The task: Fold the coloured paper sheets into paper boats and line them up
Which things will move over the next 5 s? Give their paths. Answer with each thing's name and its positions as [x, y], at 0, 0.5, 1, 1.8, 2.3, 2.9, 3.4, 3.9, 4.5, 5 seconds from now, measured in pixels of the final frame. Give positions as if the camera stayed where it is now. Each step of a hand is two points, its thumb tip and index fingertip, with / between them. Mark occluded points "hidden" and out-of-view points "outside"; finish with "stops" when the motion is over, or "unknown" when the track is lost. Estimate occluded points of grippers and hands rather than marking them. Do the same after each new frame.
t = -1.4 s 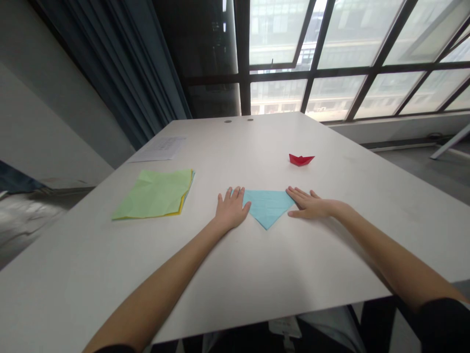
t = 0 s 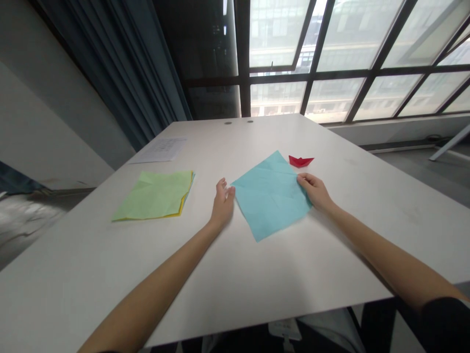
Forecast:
light blue paper sheet: [269, 194] [273, 203] [267, 204] [266, 195] [264, 197] [268, 206] [266, 208] [262, 221] [258, 203] [266, 199]
left hand: [233, 187]/[225, 178] [251, 199]/[249, 192] [246, 197]/[243, 187] [248, 193]/[247, 188] [252, 194]/[250, 183] [255, 197]/[254, 195] [260, 198]/[258, 192] [264, 203]/[261, 202] [252, 192]/[245, 189] [252, 202]/[257, 199]
right hand: [297, 177]/[295, 181] [297, 178]/[296, 181] [286, 192]/[283, 182] [286, 192]/[285, 177] [283, 192]/[280, 185] [280, 195]/[280, 192] [280, 198]/[275, 198] [273, 208]/[263, 210] [272, 209]/[267, 203] [282, 191]/[281, 185]

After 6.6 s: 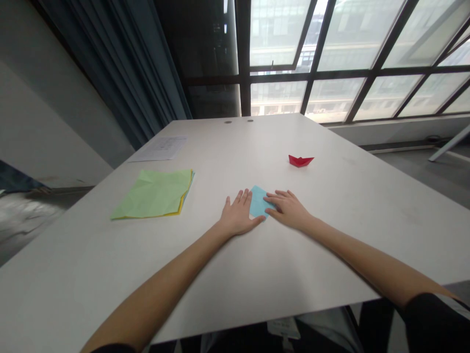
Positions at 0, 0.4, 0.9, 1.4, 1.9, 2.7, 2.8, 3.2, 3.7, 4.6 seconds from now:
left hand: [265, 217]/[253, 192] [256, 207]/[250, 192] [254, 206]/[248, 193] [251, 205]/[250, 197] [246, 207]/[254, 203] [261, 210]/[258, 206] [261, 211]/[255, 207] [254, 205]/[250, 199] [251, 205]/[250, 202] [251, 209]/[257, 207]
right hand: [267, 210]/[264, 198] [272, 204]/[266, 197] [275, 203]/[272, 192] [278, 200]/[276, 194] [283, 203]/[273, 204] [268, 209]/[263, 203] [269, 209]/[264, 203] [270, 209]/[267, 205] [270, 210]/[267, 203] [270, 210]/[262, 207]

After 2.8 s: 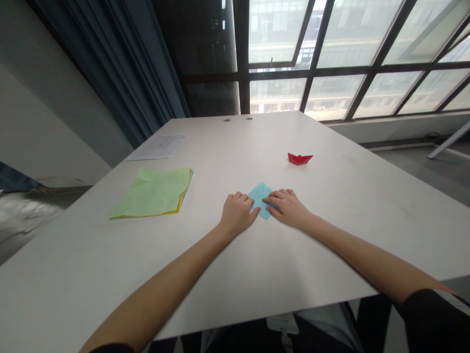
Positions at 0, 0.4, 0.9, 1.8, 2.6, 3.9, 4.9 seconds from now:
light blue paper sheet: [261, 200] [262, 200] [262, 200] [262, 200] [260, 198] [260, 181] [260, 197]
left hand: [260, 209]/[254, 205] [253, 203]/[249, 197] [250, 203]/[249, 200] [250, 207]/[256, 205] [250, 205]/[250, 203] [253, 196]/[240, 183] [255, 203]/[250, 205]
right hand: [268, 207]/[263, 201] [269, 207]/[266, 203] [269, 208]/[266, 201] [269, 208]/[261, 205] [272, 221]/[263, 219] [274, 191]/[277, 182] [272, 201]/[270, 201]

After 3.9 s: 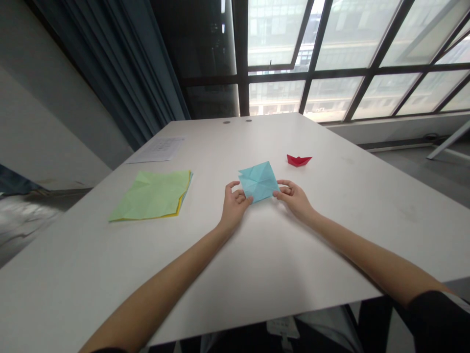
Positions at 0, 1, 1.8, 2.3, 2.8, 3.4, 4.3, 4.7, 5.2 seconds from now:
light blue paper sheet: [259, 182] [260, 199] [262, 197] [260, 203] [258, 202] [259, 203] [260, 206] [262, 205] [262, 201]
left hand: [252, 197]/[240, 185] [254, 205]/[250, 207] [248, 201]/[246, 196] [254, 209]/[260, 207] [249, 202]/[247, 199] [246, 202]/[250, 198] [252, 207]/[255, 208] [253, 207]/[255, 202] [255, 203]/[258, 200]
right hand: [274, 192]/[276, 183] [271, 202]/[270, 203] [275, 199]/[275, 191] [274, 203]/[268, 202] [269, 206]/[267, 203] [269, 205]/[268, 202] [271, 210]/[264, 213] [268, 221]/[264, 219] [266, 215]/[264, 213]

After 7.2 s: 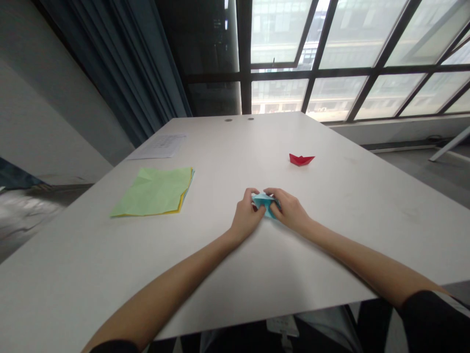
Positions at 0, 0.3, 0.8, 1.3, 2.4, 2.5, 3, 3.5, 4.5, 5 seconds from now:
left hand: [262, 208]/[260, 195] [258, 206]/[262, 193] [256, 206]/[266, 192] [264, 200]/[261, 188] [261, 209]/[263, 197] [262, 211]/[263, 196] [265, 216]/[262, 196] [263, 219]/[261, 206] [258, 208]/[264, 208] [254, 209]/[261, 209]
right hand: [275, 204]/[264, 194] [280, 198]/[269, 192] [274, 200]/[270, 192] [271, 201]/[265, 194] [270, 207]/[265, 202] [269, 209]/[265, 203] [271, 213]/[266, 205] [270, 208]/[266, 209] [270, 203]/[263, 201] [273, 203]/[264, 199]

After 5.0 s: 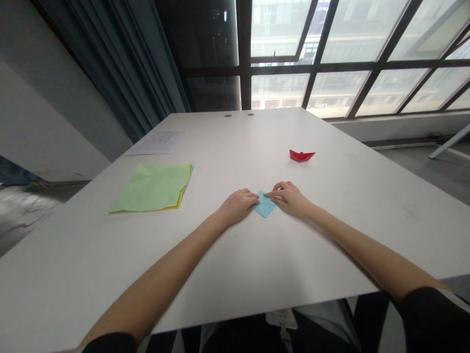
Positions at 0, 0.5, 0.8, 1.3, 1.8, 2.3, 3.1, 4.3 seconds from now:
left hand: [253, 205]/[260, 205] [251, 201]/[263, 198] [256, 208]/[261, 198] [254, 206]/[259, 203] [252, 192]/[254, 191] [253, 197]/[257, 192] [254, 200]/[260, 198] [268, 210]/[266, 209]
right hand: [273, 199]/[264, 194] [275, 199]/[264, 195] [274, 199]/[264, 195] [275, 198]/[267, 196] [274, 199]/[266, 195] [275, 194]/[274, 192] [276, 199]/[271, 197] [274, 205]/[270, 205]

